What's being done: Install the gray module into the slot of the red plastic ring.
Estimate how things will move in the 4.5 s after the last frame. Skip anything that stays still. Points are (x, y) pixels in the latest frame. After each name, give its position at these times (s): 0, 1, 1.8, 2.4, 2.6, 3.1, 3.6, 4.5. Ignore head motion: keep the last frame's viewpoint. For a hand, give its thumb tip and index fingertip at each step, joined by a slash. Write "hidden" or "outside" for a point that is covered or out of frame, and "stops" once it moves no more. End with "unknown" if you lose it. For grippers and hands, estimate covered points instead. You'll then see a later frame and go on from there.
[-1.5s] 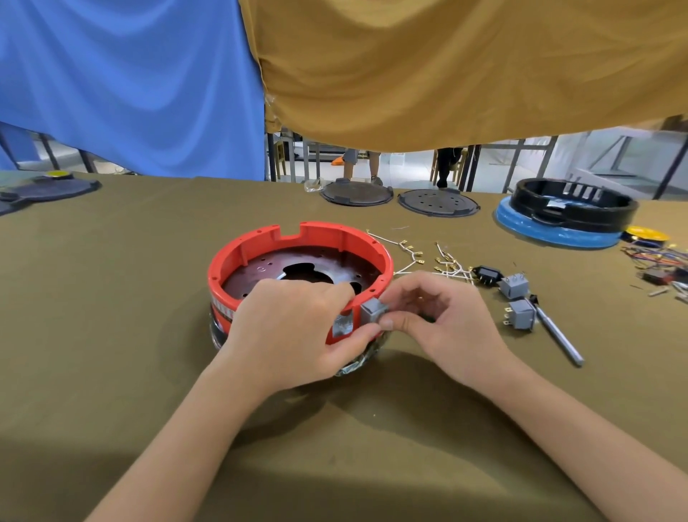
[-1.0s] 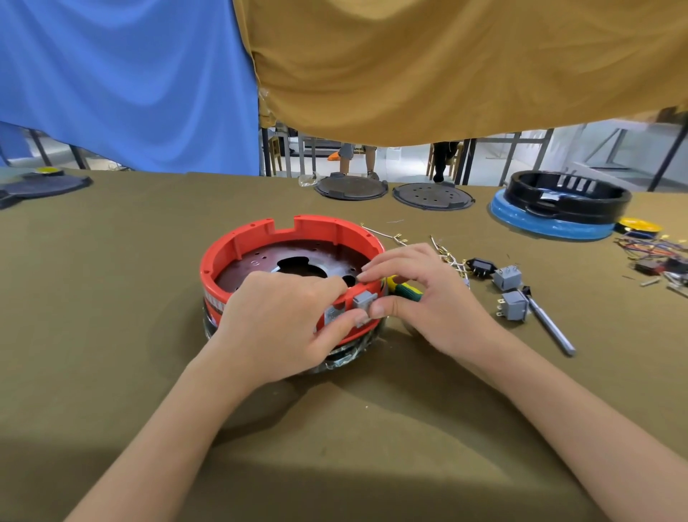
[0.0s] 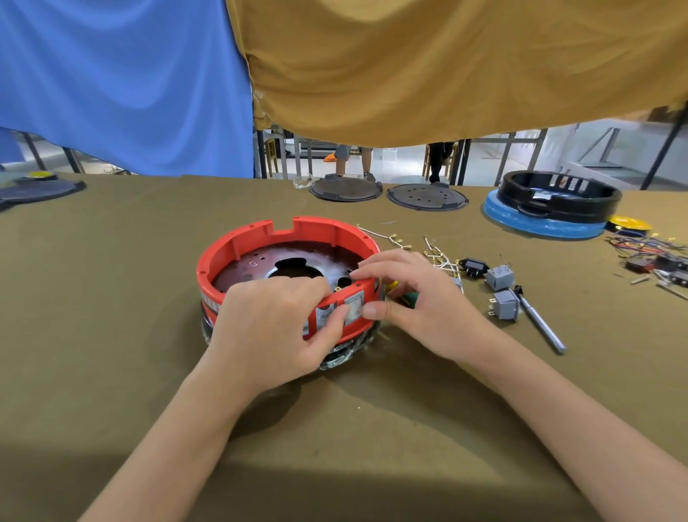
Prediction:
gray switch module: hidden (437, 248) (391, 278) (344, 316) (346, 317) (356, 306) (363, 309) (370, 295)
left hand: (340, 306)/(314, 316) (315, 295)/(287, 322) (316, 295)/(289, 323) (304, 288)/(305, 300) (318, 305)/(311, 304) (313, 304)/(311, 303) (313, 304)/(311, 303) (320, 304)/(313, 303)
right hand: (361, 305)/(351, 273) (440, 254)/(429, 235) (404, 270)/(379, 251) (339, 343)/(341, 304) (339, 339)/(346, 305) (362, 333)/(363, 293) (367, 329)/(367, 295) (370, 299)/(367, 278)

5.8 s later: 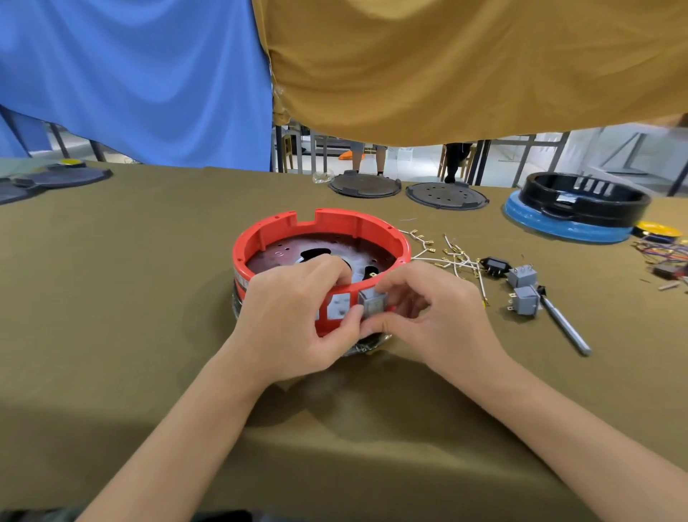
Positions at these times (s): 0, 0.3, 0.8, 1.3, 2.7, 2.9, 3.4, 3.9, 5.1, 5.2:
gray switch module: (372, 302) (372, 302) (368, 302) (392, 284) stops
gray switch module: (526, 300) (526, 300) (526, 300) hidden (391, 281) (381, 291) (377, 293) (368, 304) (369, 296) (369, 296)
left hand: (361, 306)/(344, 294) (368, 305)/(347, 292) (357, 301)/(343, 292) (356, 295)/(336, 294) (355, 285)/(355, 271) (381, 300)/(363, 280) (367, 292)/(357, 284) (349, 290)/(340, 289) (361, 291)/(344, 288) (360, 291)/(344, 287)
right hand: (357, 328)/(376, 292) (378, 300)/(367, 267) (370, 296)/(377, 276) (469, 253)/(467, 238) (399, 292)/(387, 261) (387, 296)/(371, 266) (385, 300)/(379, 273) (378, 313)/(369, 289) (371, 292)/(378, 266) (371, 291)/(379, 266)

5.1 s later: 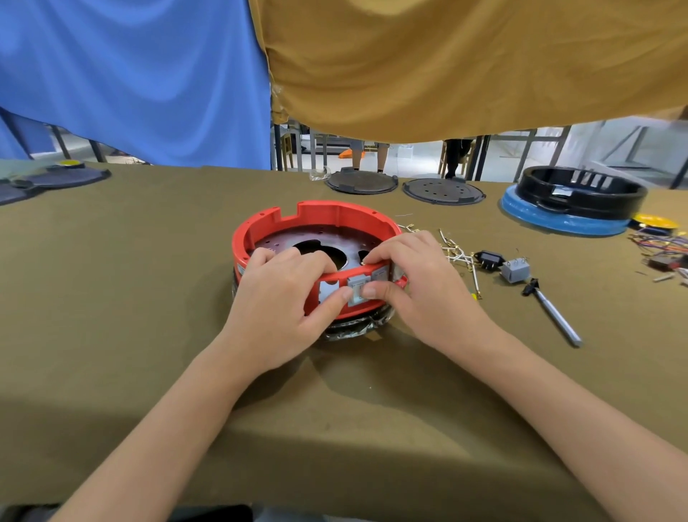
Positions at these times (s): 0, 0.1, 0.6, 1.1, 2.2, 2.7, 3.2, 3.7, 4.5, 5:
gray switch module: (515, 270) (515, 270) (515, 270) (510, 244) (421, 245) (376, 281) (354, 300) (359, 302) (355, 298) (358, 295)
left hand: (350, 285)/(334, 282) (349, 284)/(335, 281) (339, 285)/(332, 277) (340, 282)/(332, 279) (338, 283)/(333, 276) (316, 272)/(317, 267) (324, 264)/(330, 281) (350, 287)/(344, 277) (349, 293)/(347, 276) (352, 295)/(340, 284)
right hand: (362, 286)/(369, 260) (362, 285)/(370, 260) (426, 242)/(418, 223) (500, 248)/(514, 236) (432, 246)/(401, 235) (385, 289)/(373, 259) (361, 314)/(354, 283) (364, 301)/(361, 285) (363, 301)/(360, 285) (369, 295)/(367, 281)

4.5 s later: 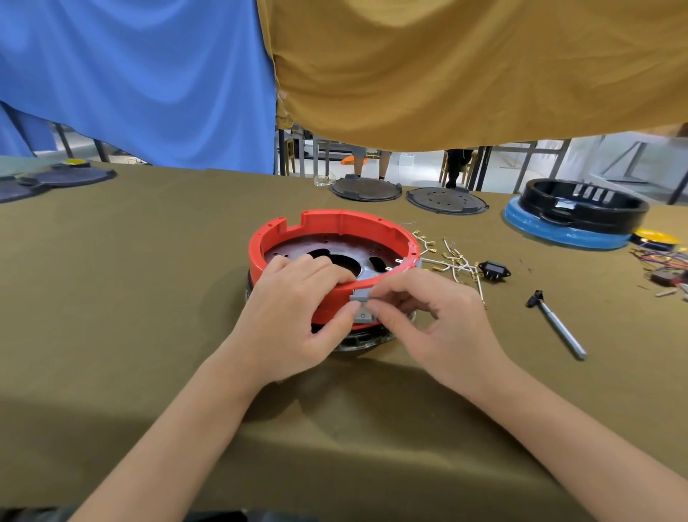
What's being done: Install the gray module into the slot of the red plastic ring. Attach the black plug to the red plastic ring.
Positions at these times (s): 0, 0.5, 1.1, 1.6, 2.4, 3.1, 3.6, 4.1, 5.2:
red plastic ring: (334, 271) (336, 270) (335, 268) (335, 268) (354, 257) (352, 257) (353, 290) (374, 296) (377, 282)
gray switch module: (410, 276) (410, 276) (410, 276) (410, 276) (410, 276) (430, 272) (431, 332) (462, 351) (444, 317)
gray switch module: (407, 283) (407, 283) (407, 283) (407, 283) (407, 283) (426, 273) (407, 338) (434, 359) hidden
gray switch module: (365, 295) (365, 295) (365, 295) (365, 295) (365, 295) (399, 302) (368, 364) (397, 392) hidden
gray switch module: (363, 306) (366, 302) (363, 301) (369, 302) (369, 302) (374, 312) (330, 364) (356, 392) hidden
black plug: (495, 271) (495, 271) (495, 271) (495, 271) (495, 271) (486, 245) (473, 204) (382, 193) (349, 194)
left hand: (358, 300)/(356, 283) (361, 302)/(349, 291) (358, 295)/(344, 290) (348, 298)/(337, 295) (350, 293)/(341, 296) (286, 230)/(276, 213) (311, 248)/(331, 239) (341, 229)/(358, 241) (334, 206)/(338, 206)
right hand: (371, 308)/(368, 293) (377, 302)/(376, 289) (365, 296)/(375, 276) (369, 308)/(375, 271) (462, 254)/(458, 233) (471, 259)/(471, 237) (481, 193)/(457, 207) (382, 199)/(373, 200) (365, 208)/(356, 191)

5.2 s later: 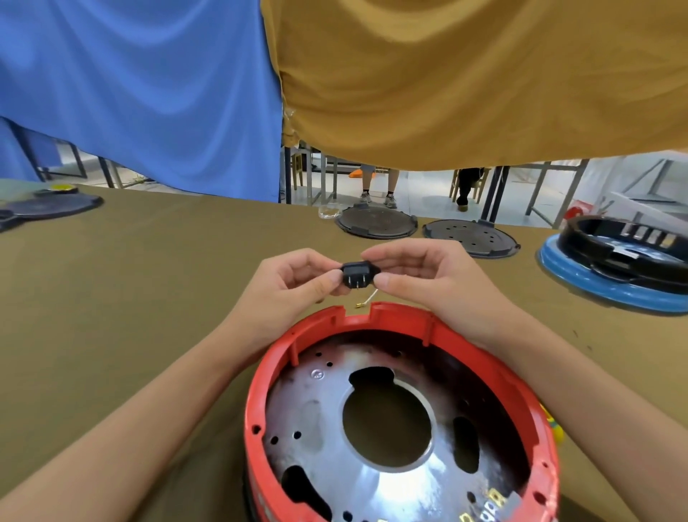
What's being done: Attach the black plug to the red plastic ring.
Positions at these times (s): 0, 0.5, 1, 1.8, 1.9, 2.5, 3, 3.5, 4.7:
black plug: (359, 273) (363, 288) (361, 295) (358, 296) (358, 298) (354, 309) (355, 302) stops
left hand: (339, 277)/(344, 274) (346, 281)/(350, 294) (348, 285)/(351, 292) (349, 282)/(350, 301) (349, 282)/(350, 304) (352, 287)/(346, 310) (348, 290)/(350, 302) (346, 292)/(361, 286) (350, 294)/(350, 298)
right hand: (379, 281)/(367, 256) (381, 276)/(364, 273) (379, 291)/(367, 276) (381, 290)/(360, 282) (380, 289)/(360, 281) (377, 298)/(351, 288) (378, 294)/(357, 277) (376, 293)/(363, 273) (375, 295)/(362, 283)

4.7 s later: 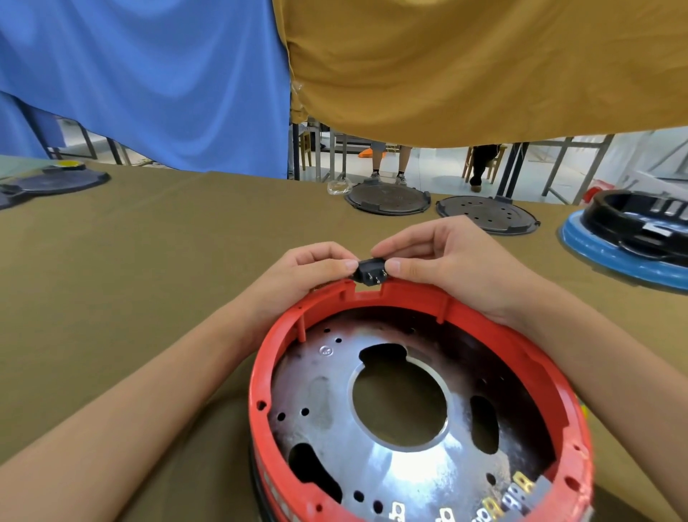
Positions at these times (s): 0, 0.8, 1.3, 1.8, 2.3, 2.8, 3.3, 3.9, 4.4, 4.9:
left hand: (361, 266)/(361, 270) (360, 269)/(355, 275) (361, 273)/(356, 276) (358, 272)/(356, 278) (357, 269)/(361, 274) (357, 270)/(360, 281) (361, 275)/(354, 280) (354, 275)/(355, 279) (355, 279)/(356, 283) (377, 267)/(349, 281)
right hand: (388, 268)/(373, 255) (387, 272)/(375, 259) (387, 272)/(375, 258) (390, 272)/(378, 259) (390, 268)/(386, 253) (388, 273)/(386, 260) (390, 273)/(387, 258) (390, 258)/(375, 254) (388, 269)/(377, 261) (385, 276)/(374, 266)

